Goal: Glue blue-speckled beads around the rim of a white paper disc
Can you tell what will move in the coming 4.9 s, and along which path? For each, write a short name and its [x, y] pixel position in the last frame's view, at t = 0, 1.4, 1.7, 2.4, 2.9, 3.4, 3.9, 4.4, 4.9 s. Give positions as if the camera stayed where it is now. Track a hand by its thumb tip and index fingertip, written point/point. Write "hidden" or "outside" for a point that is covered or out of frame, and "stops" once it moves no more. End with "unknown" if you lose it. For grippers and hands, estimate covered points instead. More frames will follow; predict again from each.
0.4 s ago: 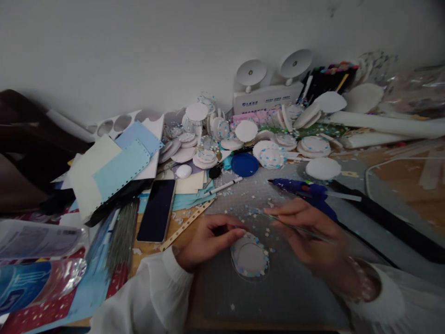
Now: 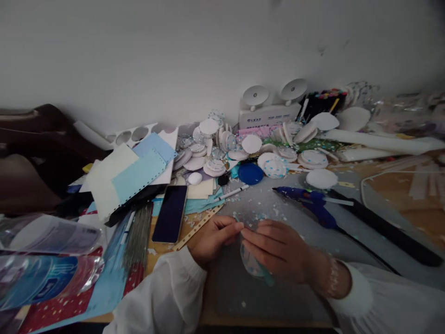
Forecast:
teal tweezers: [257, 260] [232, 250] [233, 252] [235, 252] [235, 253] [236, 252] [235, 247] [238, 245] [285, 201]
blue hot glue gun: [307, 199] [296, 193] [296, 203] [293, 205] [294, 206] [311, 192] [314, 196] stops
left hand: [242, 223]/[233, 243] [246, 227]/[239, 242] [251, 230]/[241, 245] [252, 230]/[243, 247] [251, 231]/[243, 247] [245, 226]/[245, 244] [238, 218]/[243, 235] [236, 217]/[225, 234] [243, 221]/[237, 240]
right hand: [255, 247]/[244, 248] [289, 207]/[299, 212] [292, 214]/[306, 221] [290, 214]/[306, 224] [291, 215]/[307, 227] [307, 201]/[317, 205] [325, 239]/[312, 226] [242, 235]/[236, 232] [273, 206]/[272, 207]

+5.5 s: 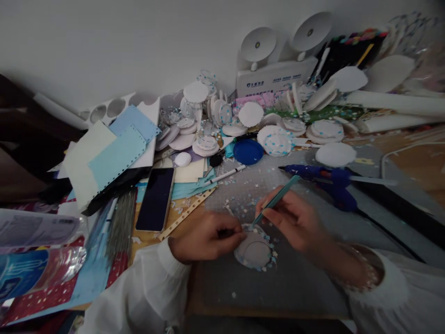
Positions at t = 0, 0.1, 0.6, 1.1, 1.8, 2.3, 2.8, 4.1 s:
teal tweezers: [276, 199] [272, 201] [271, 202] [265, 202] [264, 202] [263, 204] stops
right hand: [264, 209]/[263, 210] [261, 211]/[262, 213] [260, 213]/[259, 213] [256, 213]/[257, 214] [257, 210]/[260, 215] [254, 212]/[257, 215] [253, 210]/[260, 216] [252, 208]/[258, 215]

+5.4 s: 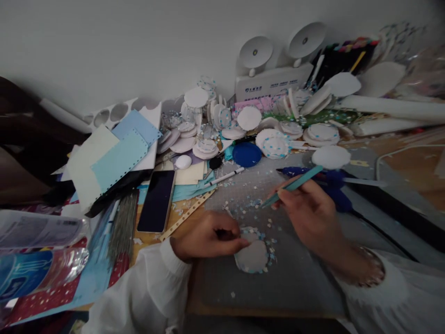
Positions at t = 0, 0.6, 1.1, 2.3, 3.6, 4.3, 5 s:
teal tweezers: [291, 186] [312, 180] [277, 198] [277, 198] [282, 198] [281, 196] [271, 202]
left hand: [249, 243]/[230, 248] [248, 230]/[226, 243] [224, 207]/[228, 213] [220, 203]/[224, 197] [231, 206]/[233, 204] [212, 194]/[217, 207] [241, 218]/[242, 214]
right hand: [279, 189]/[281, 192] [287, 183]/[293, 182] [264, 201]/[266, 205] [263, 200]/[266, 204] [262, 201]/[267, 202] [261, 198]/[268, 200] [261, 204]/[269, 207]

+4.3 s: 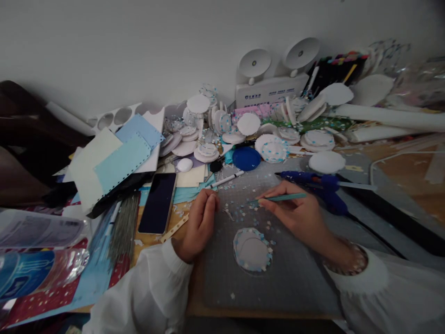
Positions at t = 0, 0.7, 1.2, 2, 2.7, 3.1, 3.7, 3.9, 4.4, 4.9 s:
teal tweezers: [280, 199] [270, 204] [273, 204] [273, 200] [275, 202] [271, 202] [271, 205] [271, 205] [271, 205] [287, 197]
left hand: [213, 196]/[218, 208] [241, 219]/[242, 216] [213, 194]/[215, 200] [240, 219]/[241, 212] [233, 210]/[234, 213] [237, 215]/[239, 210] [239, 214]/[239, 216] [238, 213]/[238, 215] [240, 217]/[240, 220] [236, 211]/[235, 220]
right hand: [260, 200]/[267, 202] [260, 205]/[268, 209] [256, 205]/[260, 206] [260, 204]/[270, 208] [262, 202]/[270, 204] [262, 202]/[270, 207] [259, 207]/[272, 212] [261, 206]/[270, 210] [260, 207]/[272, 212] [276, 197]/[282, 202]

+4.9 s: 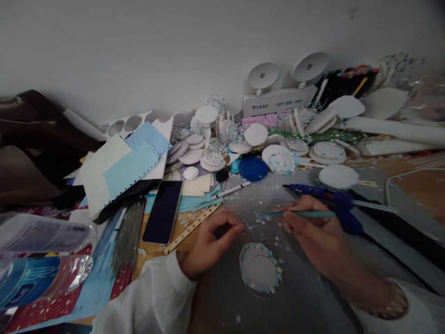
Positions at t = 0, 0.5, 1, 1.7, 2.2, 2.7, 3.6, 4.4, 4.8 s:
teal tweezers: [299, 214] [259, 251] [231, 254] [227, 264] [230, 264] [231, 268] [232, 269] [234, 260] [237, 257]
blue hot glue gun: [327, 197] [327, 197] [327, 197] [341, 196] [301, 216] [303, 217] [309, 201] [315, 195] [315, 195]
left hand: [244, 225]/[243, 234] [256, 250]/[250, 264] [232, 221]/[231, 234] [238, 238]/[226, 245] [243, 243]/[228, 249] [246, 247]/[227, 250] [244, 247]/[229, 251] [237, 229]/[238, 240] [233, 225]/[229, 238]
right hand: [287, 214]/[293, 218] [273, 268]/[266, 280] [279, 252]/[271, 249] [330, 204]/[337, 205] [292, 226]/[310, 241] [295, 226]/[310, 241] [296, 209]/[306, 207] [341, 264]/[330, 239] [238, 244]/[230, 239]

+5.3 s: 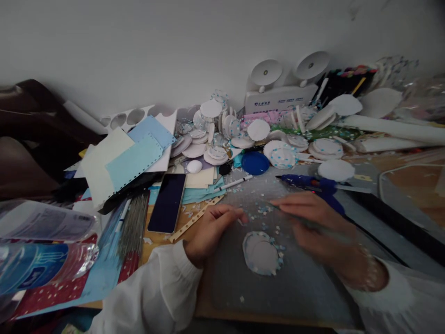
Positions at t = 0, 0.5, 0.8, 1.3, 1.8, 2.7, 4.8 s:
teal tweezers: [299, 219] [293, 203] [289, 206] [284, 208] [283, 209] [276, 211] [300, 198]
left hand: [243, 210]/[245, 226] [249, 244]/[245, 249] [260, 242]/[251, 252] [260, 240]/[251, 250] stops
right hand: [283, 214]/[275, 215] [282, 207]/[281, 210] [279, 213]/[278, 214] [274, 216]/[274, 217] [274, 215]/[273, 215] [268, 216]/[271, 218] [281, 206]/[281, 201]

